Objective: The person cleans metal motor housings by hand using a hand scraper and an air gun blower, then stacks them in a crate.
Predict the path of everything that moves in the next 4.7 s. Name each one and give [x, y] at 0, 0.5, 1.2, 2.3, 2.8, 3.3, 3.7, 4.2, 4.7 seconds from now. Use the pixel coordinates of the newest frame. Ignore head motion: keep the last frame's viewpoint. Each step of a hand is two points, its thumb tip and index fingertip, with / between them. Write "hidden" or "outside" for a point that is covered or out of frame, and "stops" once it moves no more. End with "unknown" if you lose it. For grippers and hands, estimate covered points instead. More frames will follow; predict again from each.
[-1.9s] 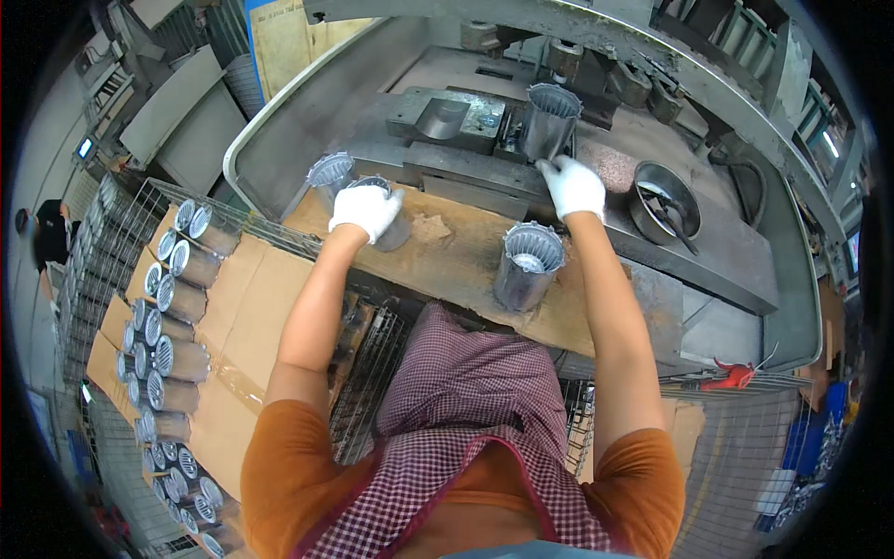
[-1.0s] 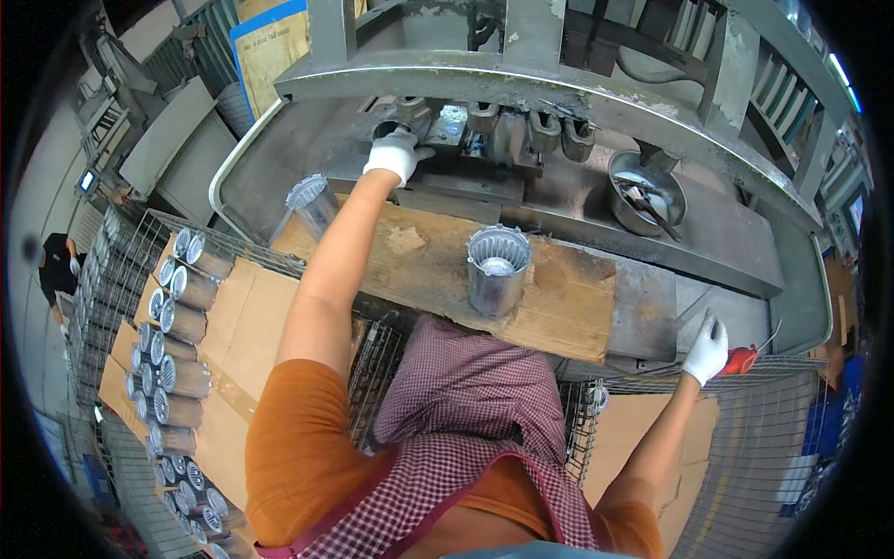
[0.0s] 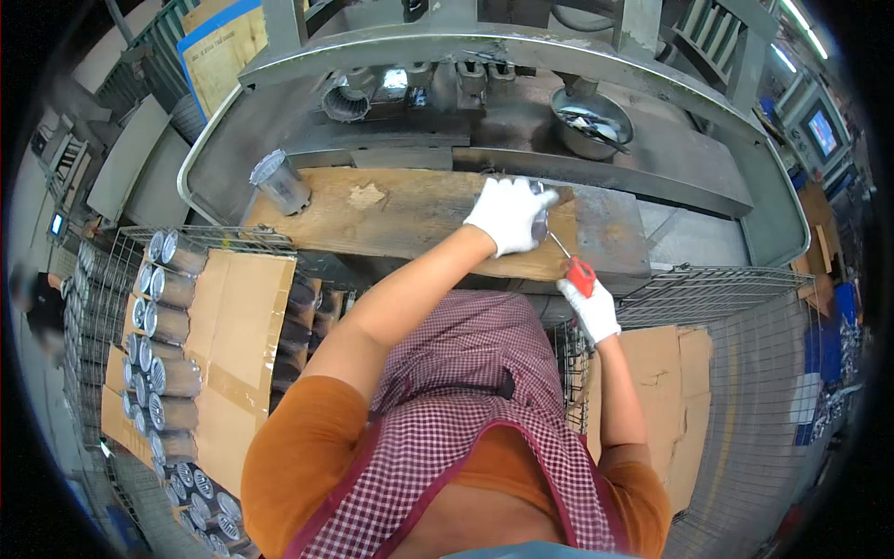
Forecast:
ribbed metal motor housing: [528, 218] [506, 219] [497, 219] [455, 197] stops
red air blow gun: [578, 275] [544, 272] [536, 275] [712, 271] stops
dark long-handled scraper tool: [601, 137] [601, 137] [601, 137] [601, 137] [601, 137] [597, 134] [493, 67] [568, 46] [601, 137]
left hand: [537, 234]/[548, 195] [515, 243]/[521, 204] [503, 247]/[501, 202] [371, 189]/[358, 192] [386, 195]/[375, 192] [388, 195]/[378, 194] [388, 196]/[378, 193] [384, 195]/[375, 193] [467, 226]/[442, 198]
right hand: [568, 279]/[578, 268] [527, 283]/[547, 284] [517, 289]/[532, 279] [669, 238]/[679, 239] [669, 217]/[676, 222] [605, 140]/[611, 137] [498, 80]/[505, 71] [584, 60]/[594, 59] [614, 153]/[635, 136]

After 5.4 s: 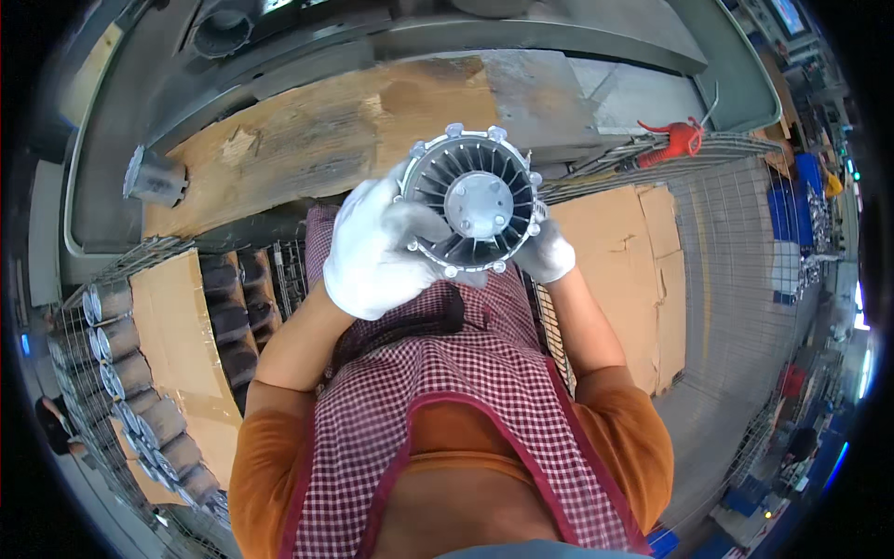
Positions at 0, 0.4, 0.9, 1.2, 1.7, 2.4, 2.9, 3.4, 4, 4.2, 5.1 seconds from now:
ribbed metal motor housing: [471, 203] [586, 241] [557, 250] [543, 252] [551, 250] stops
ribbed metal motor housing: [155, 177] [155, 177] [155, 177] [155, 177] [155, 177] [155, 177] [155, 177] [155, 177] [156, 177] [198, 169] [222, 157]
left hand: [463, 269]/[438, 228] [597, 203]/[598, 134] [628, 146]/[637, 131] [629, 144]/[640, 134] [631, 142]/[637, 133] [317, 95]/[305, 90] [320, 107]/[307, 105] [327, 106]/[319, 112] [161, 168]/[154, 164] [208, 149]/[201, 149] [140, 410]/[144, 427]
right hand: [537, 212]/[497, 158] [608, 254]/[594, 237] [546, 260]/[564, 245] [529, 261]/[547, 238] [604, 202]/[618, 199] [618, 91]/[627, 97] [632, 89]/[639, 102] [643, 100]/[650, 99] [640, 87]/[648, 88] [639, 80]/[645, 82] [644, 78]/[650, 81]

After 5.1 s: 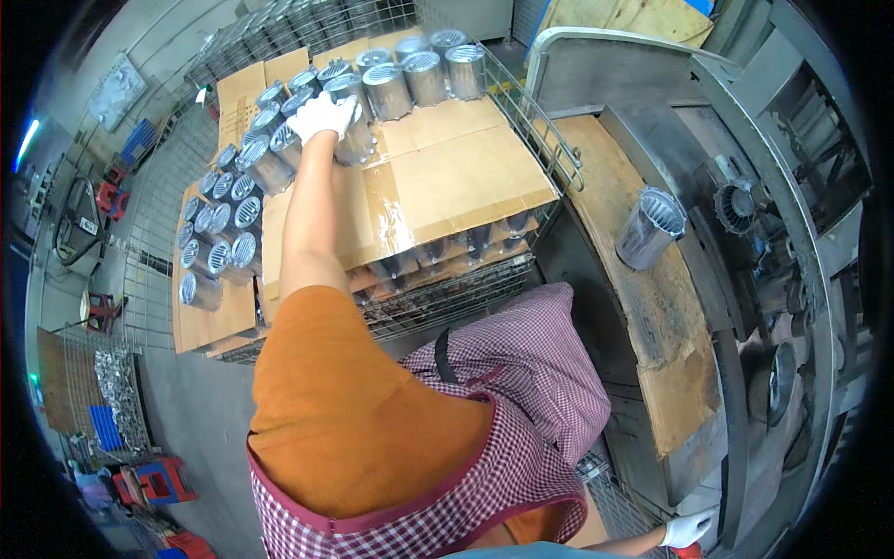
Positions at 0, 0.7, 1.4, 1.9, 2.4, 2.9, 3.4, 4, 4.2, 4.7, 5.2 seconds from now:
ribbed metal motor housing: [346, 133] [405, 125] [538, 102] [604, 143] stops
left hand: [351, 100]/[327, 100] [414, 101]/[398, 104] [553, 92]/[533, 69] [627, 147]/[623, 130] [627, 208]/[626, 200] [623, 200]/[627, 192] [620, 198]/[626, 192] [612, 195]/[615, 185] [613, 198]/[608, 188] stops
right hand: [716, 511]/[713, 516] [718, 509]/[714, 517] [711, 509]/[705, 515] [706, 511]/[702, 518] [711, 511]/[708, 516] [708, 513]/[706, 518] [709, 512]/[705, 519] [702, 511]/[693, 518] stops

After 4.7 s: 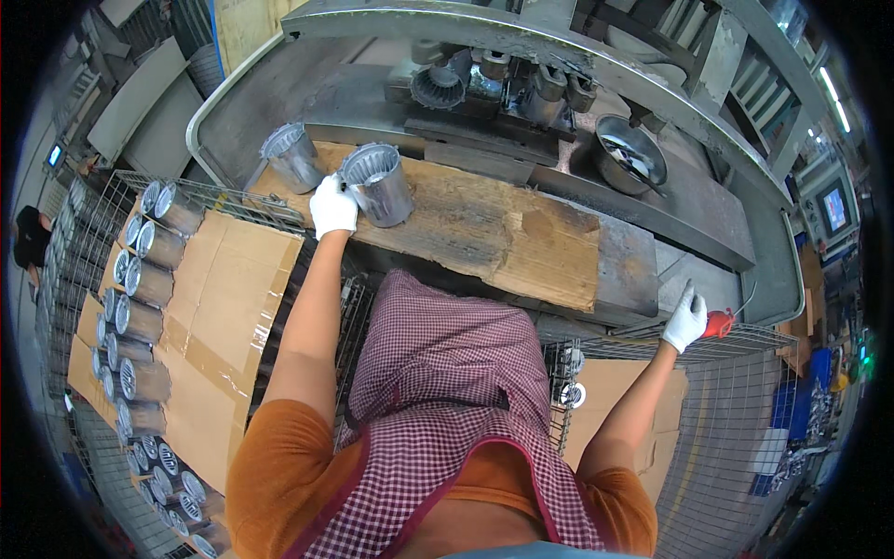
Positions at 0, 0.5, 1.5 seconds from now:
right hand: [690, 284]/[683, 298] [691, 283]/[684, 299] [583, 154]/[586, 146]

